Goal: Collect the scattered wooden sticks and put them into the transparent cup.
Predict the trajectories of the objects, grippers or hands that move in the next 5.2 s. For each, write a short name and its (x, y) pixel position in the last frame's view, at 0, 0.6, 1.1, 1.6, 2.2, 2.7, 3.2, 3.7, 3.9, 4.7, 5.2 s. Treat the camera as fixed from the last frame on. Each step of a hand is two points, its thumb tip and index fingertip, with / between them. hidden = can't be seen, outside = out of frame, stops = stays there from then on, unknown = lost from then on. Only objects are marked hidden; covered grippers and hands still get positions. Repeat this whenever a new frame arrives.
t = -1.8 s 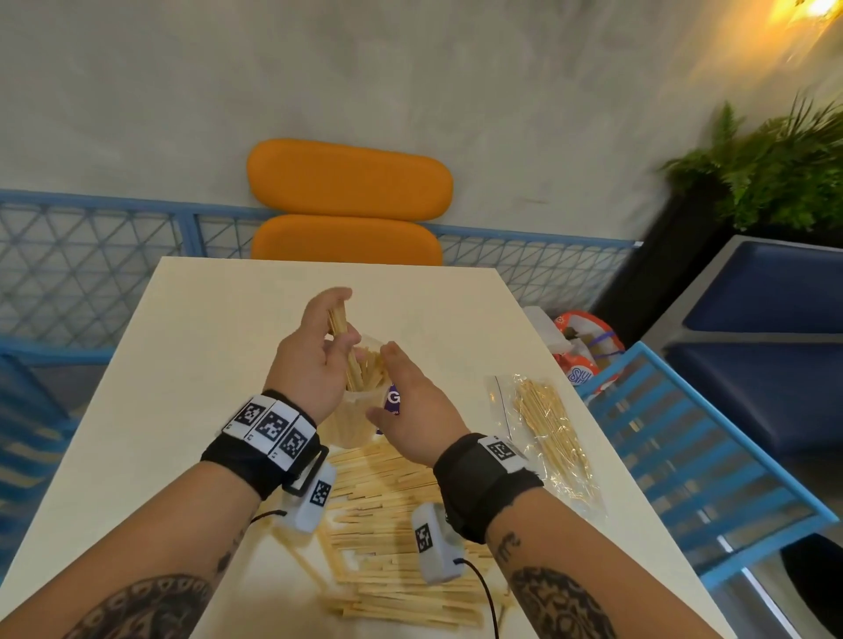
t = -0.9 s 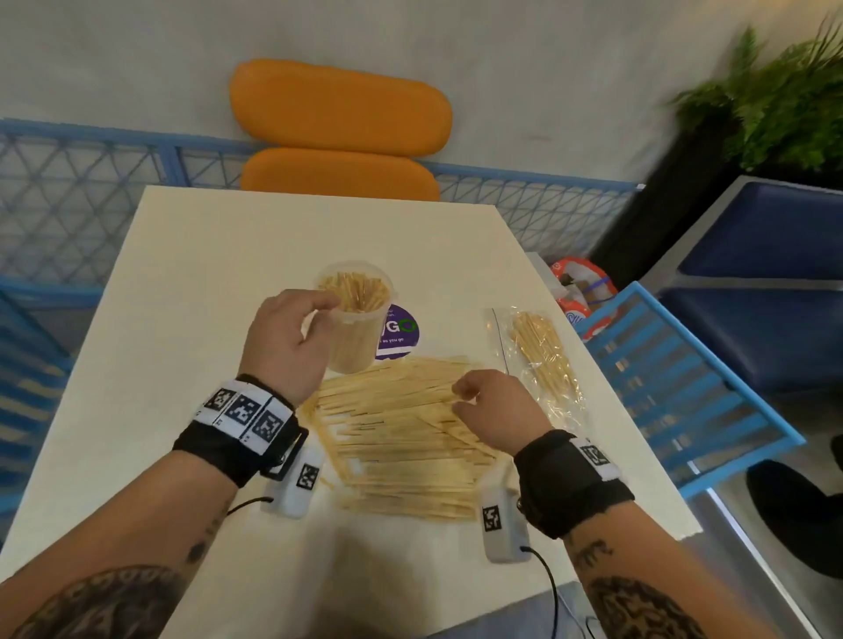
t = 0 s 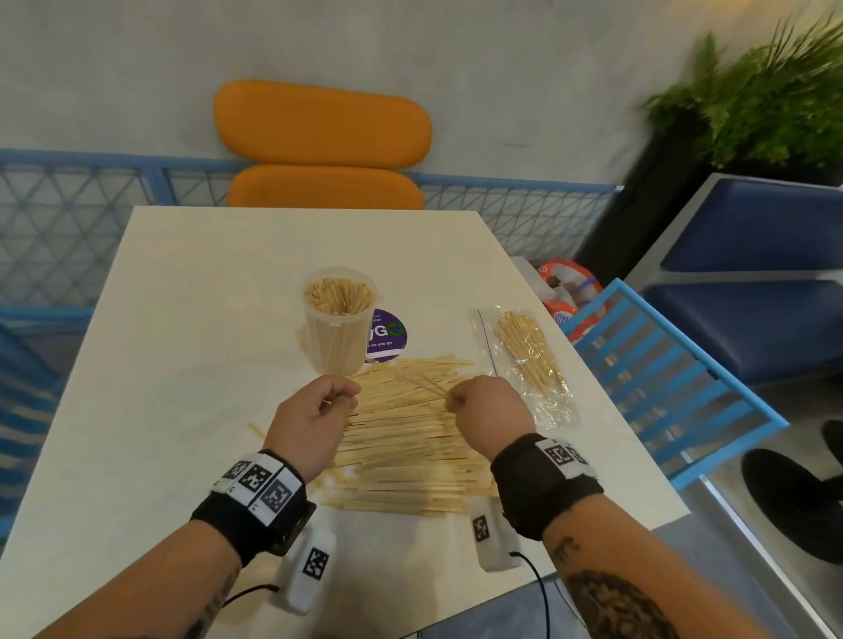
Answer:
bunch of wooden sticks: (429, 385) (368, 364) (323, 374) (350, 372) (345, 371) (330, 359) (322, 360) (344, 336) (355, 325) (386, 334) (396, 343)
left hand: (342, 399)/(361, 392) (383, 368)/(404, 368) (331, 388)/(346, 377) (354, 364)/(377, 364) (343, 353)/(362, 361) (336, 356)/(353, 367) (330, 359)/(347, 369) (353, 332)/(374, 331) (357, 317)/(378, 317) (392, 313)/(401, 316) (392, 304)/(405, 283)
right hand: (461, 401)/(448, 408) (389, 398)/(374, 380) (404, 428)/(397, 426) (414, 368)/(414, 383) (415, 379)/(412, 373) (418, 398)/(408, 399) (451, 368)/(442, 372) (414, 388)/(411, 396) (399, 384)/(394, 394) (401, 360)/(392, 384) (401, 361)/(397, 380)

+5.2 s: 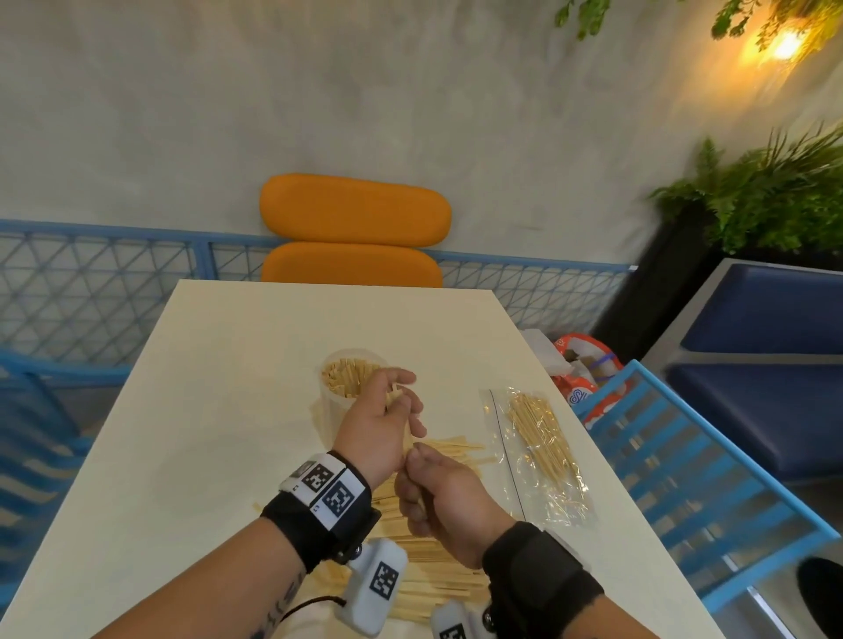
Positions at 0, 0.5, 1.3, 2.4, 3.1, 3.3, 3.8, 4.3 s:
bunch of wooden sticks: (404, 432) (366, 355) hidden hidden hidden hidden hidden hidden
bunch of wooden sticks: hidden hidden hidden hidden (375, 446) (354, 473) (325, 496) (391, 493)
left hand: (403, 392)/(416, 373) (357, 328)/(370, 308) (361, 373)/(372, 391) (317, 440)/(332, 430) (381, 447)/(400, 448) (354, 451)/(371, 450) (325, 468)/(343, 469) (392, 467)/(411, 463)
right hand: (409, 450)/(404, 471) (403, 379)/(385, 379) (384, 403)/(385, 354) (402, 476)/(392, 476) (392, 493)/(394, 503) (405, 526)/(412, 514) (421, 537)/(419, 543) (399, 477)/(408, 478)

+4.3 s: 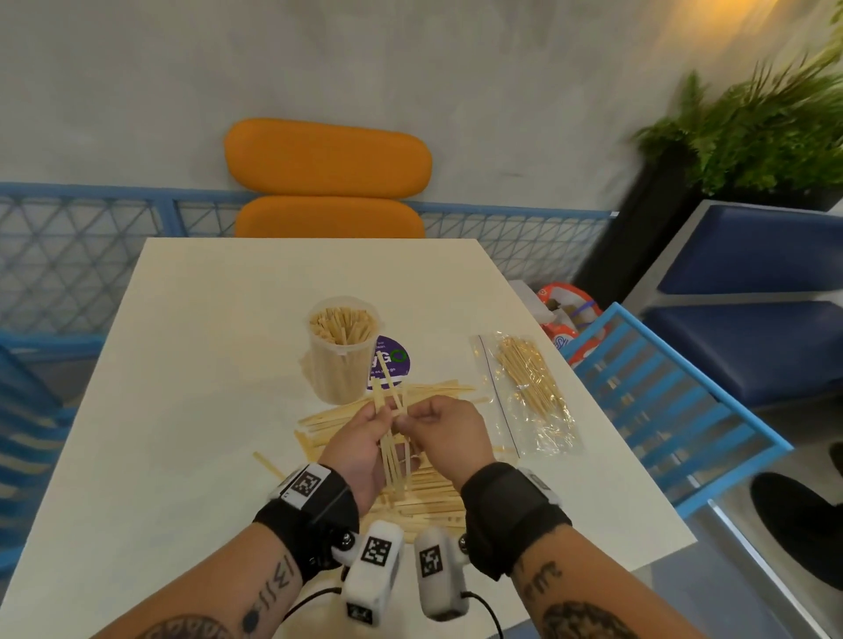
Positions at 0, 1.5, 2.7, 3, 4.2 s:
bunch of wooden sticks: (390, 432) (411, 444) (413, 337) (377, 310) hidden
left hand: (389, 409)/(408, 404) (416, 409)/(432, 416) (402, 310)/(420, 313) (370, 285)/(363, 246) (354, 336)/(370, 343)
right hand: (397, 417)/(406, 417) (423, 399)/(427, 409) (422, 366)/(421, 389) (400, 337)/(393, 366) (418, 370)/(418, 332)

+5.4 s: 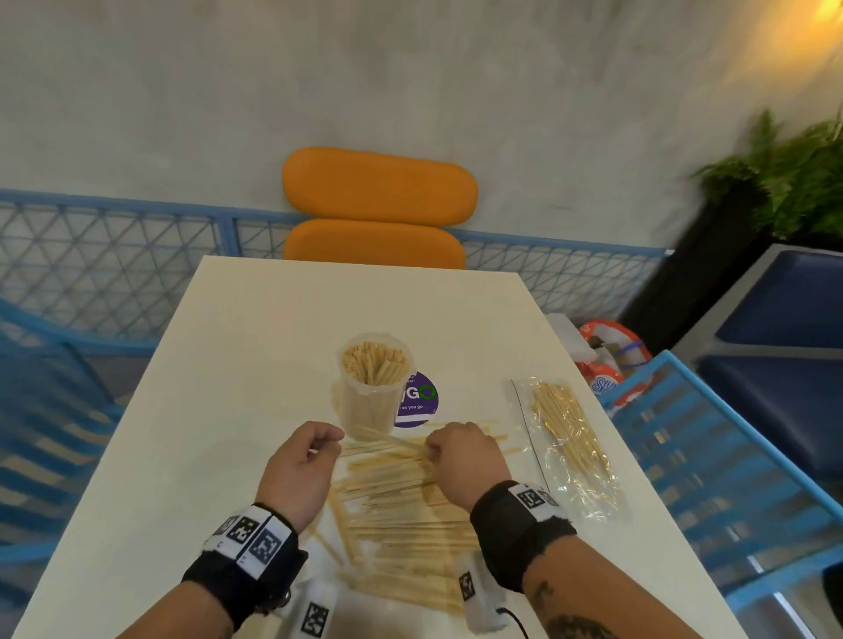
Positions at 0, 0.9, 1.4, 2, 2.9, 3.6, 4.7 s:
bunch of wooden sticks: hidden (317, 455) (365, 452) (411, 448) (382, 388) (351, 306) hidden
left hand: (331, 445)/(341, 439) (324, 456)/(342, 456) (372, 447)/(396, 449) (411, 460)/(421, 481) (386, 368)/(426, 374) (343, 278)/(342, 243) (350, 362)/(369, 354)
right hand: (435, 450)/(427, 459) (422, 458)/(415, 460) (433, 458)/(433, 474) (434, 395)/(445, 369) (388, 421)/(382, 437) (426, 353)/(411, 337) (472, 434)/(453, 416)

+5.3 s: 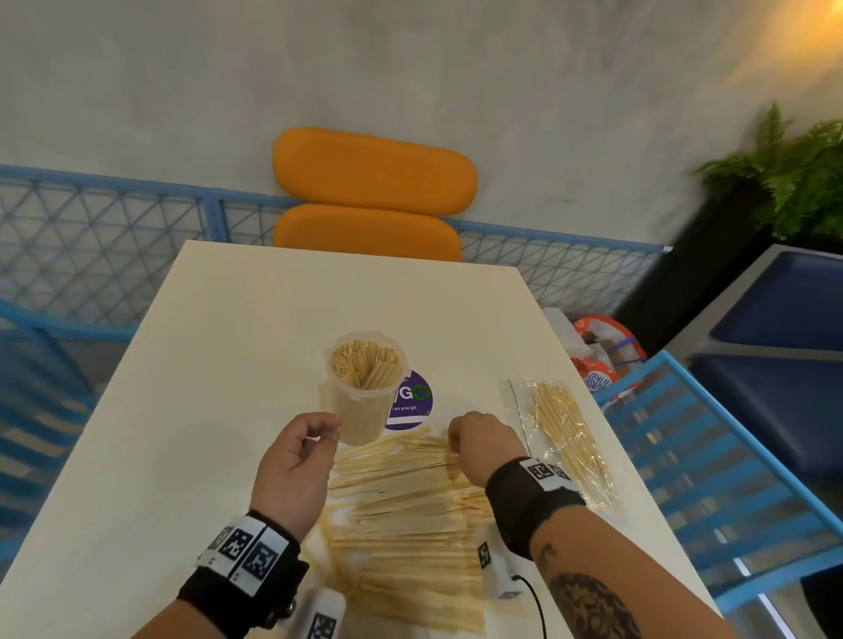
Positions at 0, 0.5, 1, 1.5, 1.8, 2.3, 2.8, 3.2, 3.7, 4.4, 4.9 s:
bunch of wooden sticks: hidden (324, 487) (274, 508) (290, 500) (302, 492) (404, 452) (427, 440) (401, 421) (368, 421) (362, 403) (377, 363)
left hand: (328, 437)/(341, 426) (321, 471)/(345, 478) (259, 483)/(282, 488) (277, 475)/(300, 481) (292, 463)/(314, 469) (400, 437)/(422, 438) (432, 457)/(435, 480) (403, 397)/(412, 419) (352, 386)/(323, 334) (352, 372)/(354, 349) (365, 330)/(382, 306)
right hand: (468, 443)/(451, 444) (352, 485)/(348, 483) (367, 452)/(348, 436) (385, 455)/(374, 454) (389, 428)/(383, 435) (407, 430)/(397, 435) (428, 390)/(426, 360) (424, 401)/(419, 389) (395, 472)/(395, 499) (373, 444)/(372, 459) (379, 392)/(376, 389)

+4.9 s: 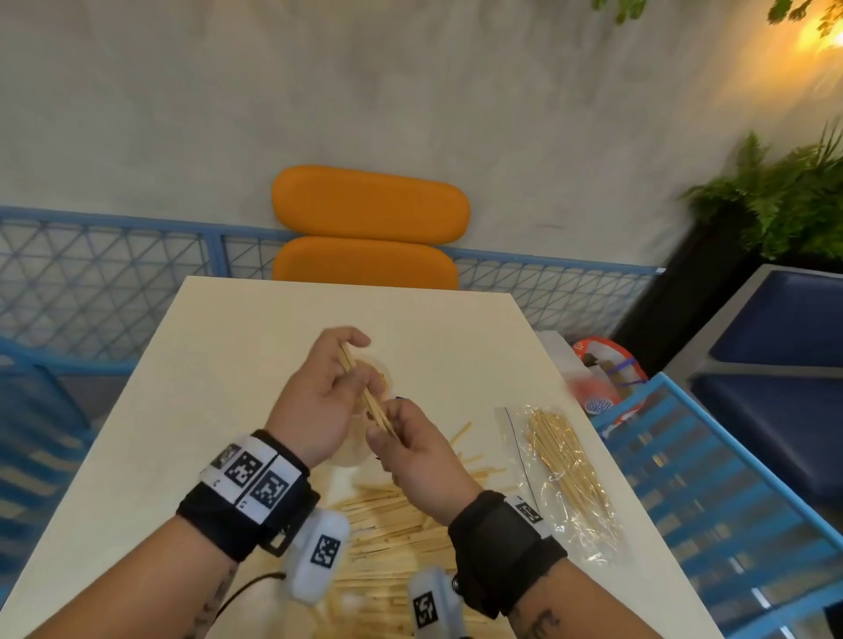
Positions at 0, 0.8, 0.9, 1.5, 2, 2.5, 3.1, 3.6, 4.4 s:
bunch of wooden sticks: hidden hidden hidden hidden hidden (412, 473) (314, 550) (312, 548) (355, 524)
left hand: (357, 366)/(372, 343) (367, 391)/(388, 396) (352, 386)/(369, 379) (322, 389)/(339, 368) (331, 475)/(330, 460) (373, 509)/(380, 496) (324, 532)/(340, 524) (327, 511)/(349, 509) (356, 505)/(373, 512)
right hand: (371, 427)/(369, 424) (395, 421)/(385, 373) (388, 422)/(374, 369) (446, 418)/(422, 386) (458, 464)/(447, 468) (422, 480)/(420, 484) (413, 564)/(409, 556) (424, 512)/(426, 531) (410, 570)/(407, 548)

